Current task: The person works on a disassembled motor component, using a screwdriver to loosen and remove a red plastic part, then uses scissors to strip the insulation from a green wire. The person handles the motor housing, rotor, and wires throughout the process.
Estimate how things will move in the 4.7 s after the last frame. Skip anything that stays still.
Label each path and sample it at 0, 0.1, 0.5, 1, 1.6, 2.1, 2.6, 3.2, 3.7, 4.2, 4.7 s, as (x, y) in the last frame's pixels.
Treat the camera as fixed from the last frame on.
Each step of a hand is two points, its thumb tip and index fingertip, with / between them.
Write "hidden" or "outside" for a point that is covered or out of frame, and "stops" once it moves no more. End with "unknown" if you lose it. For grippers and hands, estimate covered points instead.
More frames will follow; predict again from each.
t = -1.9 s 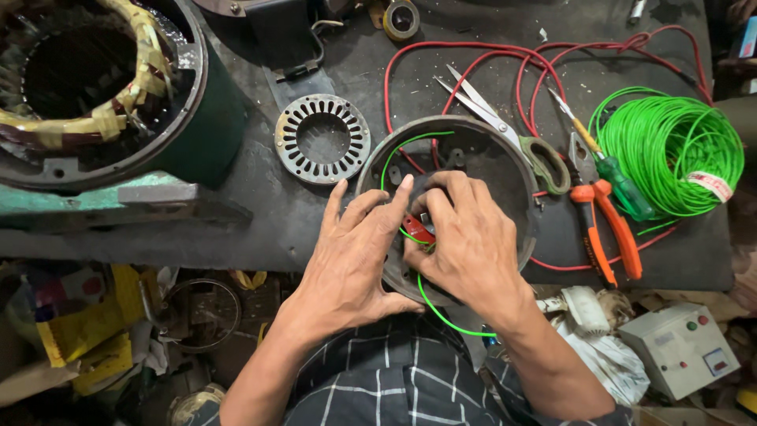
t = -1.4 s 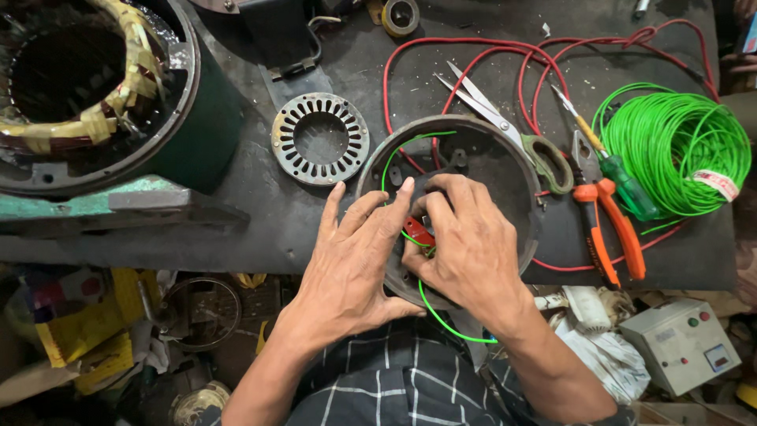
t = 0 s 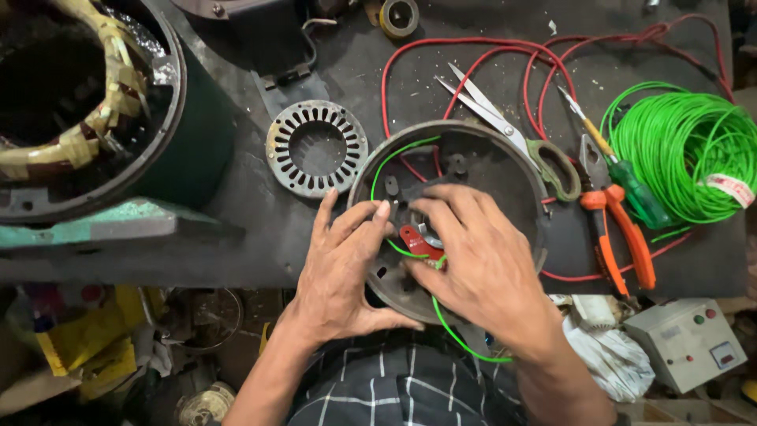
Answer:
red switch plate with green wires: (420, 245) (421, 243) (446, 249) (448, 251) (419, 243) (419, 246) (420, 245) (416, 246) (418, 244) (418, 242) (443, 258)
left hand: (423, 325)/(384, 205) (422, 326)/(382, 207) (422, 328)/(390, 212) (427, 326)/(403, 222) (424, 322)/(392, 222) (423, 323)/(398, 225) (423, 325)/(399, 227) (424, 323)/(399, 221) (425, 323)/(397, 218) (425, 323)/(398, 216) (419, 323)/(395, 212)
right hand: (416, 263)/(419, 204) (430, 263)/(435, 205) (519, 239)/(532, 211) (531, 239)/(526, 211) (407, 270)/(418, 217) (412, 263)/(418, 222) (415, 256)/(417, 220) (416, 263)/(407, 223) (410, 255)/(418, 219) (411, 254)/(422, 217) (466, 248)/(490, 201)

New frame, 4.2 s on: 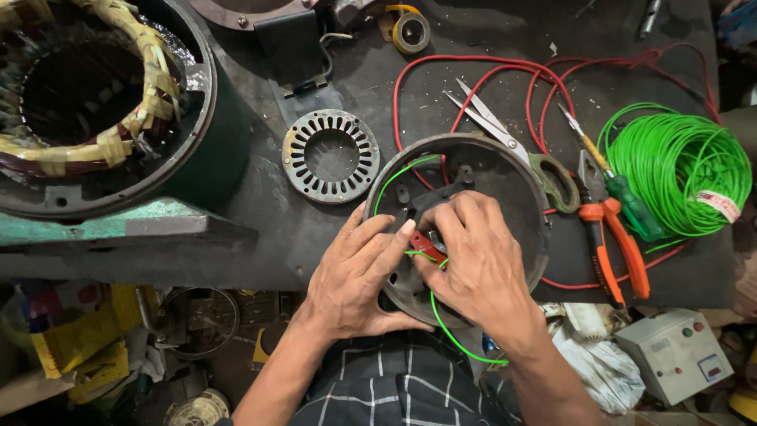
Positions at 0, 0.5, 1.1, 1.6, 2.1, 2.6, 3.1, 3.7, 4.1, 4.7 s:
red switch plate with green wires: (427, 247) (453, 262) (455, 256) (459, 254) (464, 256) (463, 255) (429, 254) hidden hidden hidden
left hand: (433, 325)/(412, 221) (427, 326)/(408, 217) (432, 319)/(401, 221) (439, 315)/(405, 256) (434, 311)/(388, 253) (433, 312)/(395, 245) (435, 311)/(392, 245) (436, 311)/(391, 247) (433, 311)/(390, 243) (432, 305)/(385, 237)
right hand: (420, 259)/(432, 222) (475, 253)/(499, 208) (589, 227)/(599, 214) (583, 214)/(587, 200) (554, 227)/(565, 215) (576, 216)/(581, 196) (425, 251)/(418, 233) (432, 251)/(418, 237) (428, 253)/(418, 239) (418, 246)/(420, 230)

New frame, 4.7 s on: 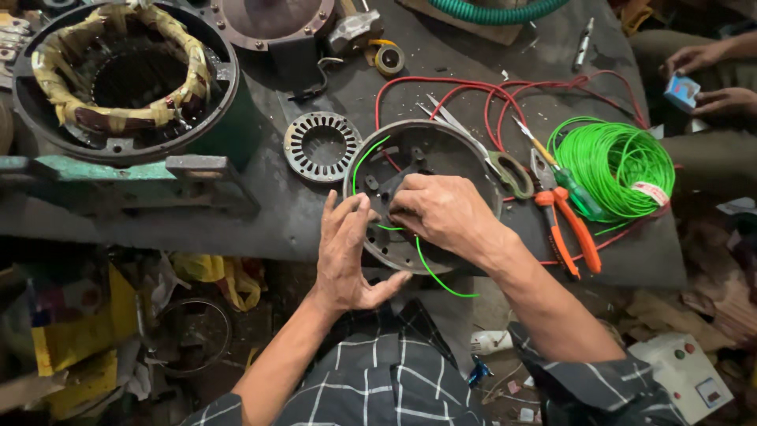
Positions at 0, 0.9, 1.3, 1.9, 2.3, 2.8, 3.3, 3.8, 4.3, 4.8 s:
round grey metal motor end cover: (422, 196) (429, 192) (426, 181) (425, 186) (423, 190) stops
red switch plate with green wires: hidden hidden hidden (421, 208) (437, 206) (442, 210) stops
green-handled screwdriver: (561, 175) (561, 175) (561, 175) (561, 175) (561, 175) (561, 175) (561, 175) (561, 175) (560, 179) (699, 191)
left hand: (408, 271)/(364, 198) (446, 256)/(387, 199) (408, 222)/(355, 162) (448, 122)/(476, 88) (428, 124)/(465, 101) stops
right hand: (395, 221)/(396, 208) (405, 208)/(411, 193) (412, 212)/(411, 201) (414, 216)/(415, 205) (458, 207)/(460, 193) (513, 234)/(518, 219) (513, 223)/(515, 209) (573, 198)/(575, 185) (581, 211)/(595, 188) (755, 235)/outside

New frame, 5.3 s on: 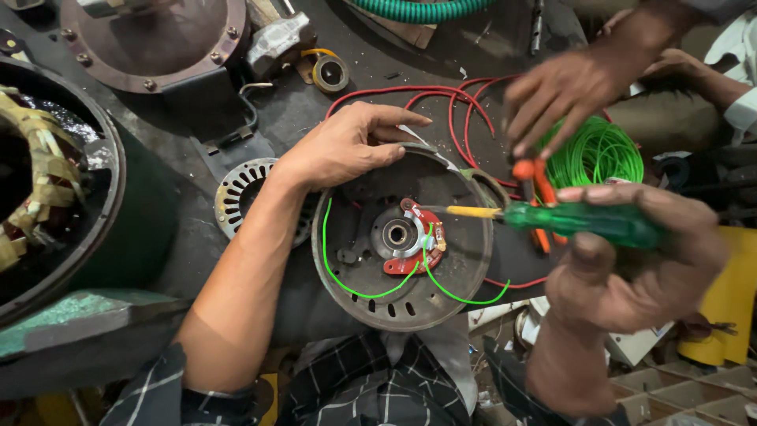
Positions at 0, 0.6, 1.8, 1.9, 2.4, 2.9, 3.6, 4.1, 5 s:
red switch plate with green wires: (428, 248) (428, 249) (426, 247) (426, 248) (425, 249) (426, 248) (420, 255) (409, 264) (414, 266)
green-handled screwdriver: (520, 215) (504, 201) (462, 190) (461, 191) (474, 202) (622, 184) (542, 215) stops
right hand: (599, 238)/(663, 197) (551, 211)/(610, 169) (463, 206)/(494, 158) (467, 205)/(503, 157) (467, 206)/(526, 154) (629, 204)/(683, 191) (421, 282)/(427, 198) (416, 282)/(411, 197) (427, 283)/(394, 229)

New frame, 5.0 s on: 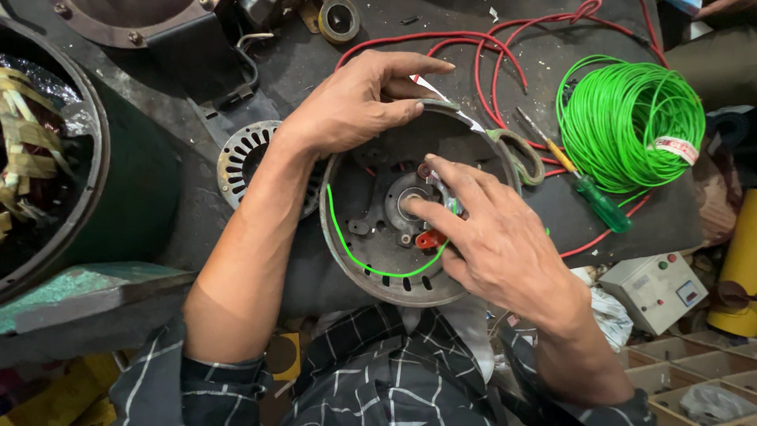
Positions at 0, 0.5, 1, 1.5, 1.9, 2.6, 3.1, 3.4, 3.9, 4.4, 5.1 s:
right hand: (446, 255)/(411, 198) (416, 272)/(425, 226) (412, 251)/(411, 226) (419, 246)/(418, 223) (413, 246)/(415, 224) (446, 254)/(440, 187) (440, 247)/(441, 189) (438, 257)/(438, 189) (435, 253)/(439, 199) (416, 252)/(432, 197) (417, 248)/(435, 205)

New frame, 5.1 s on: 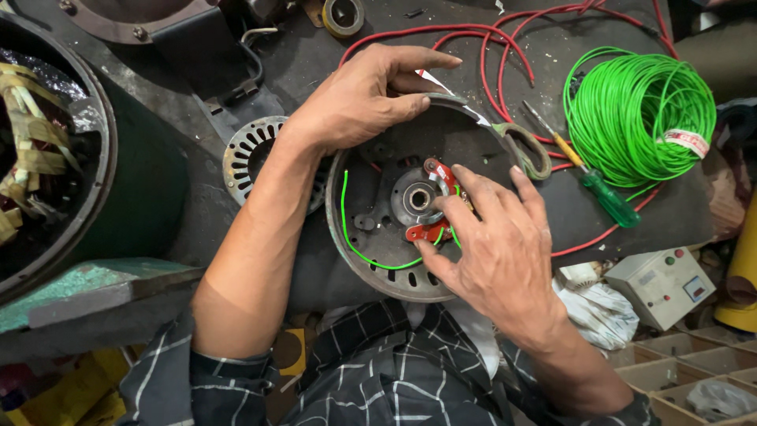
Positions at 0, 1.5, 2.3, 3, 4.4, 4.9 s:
right hand: (423, 243)/(442, 200) (448, 178)/(455, 160) (444, 175)/(437, 163) stops

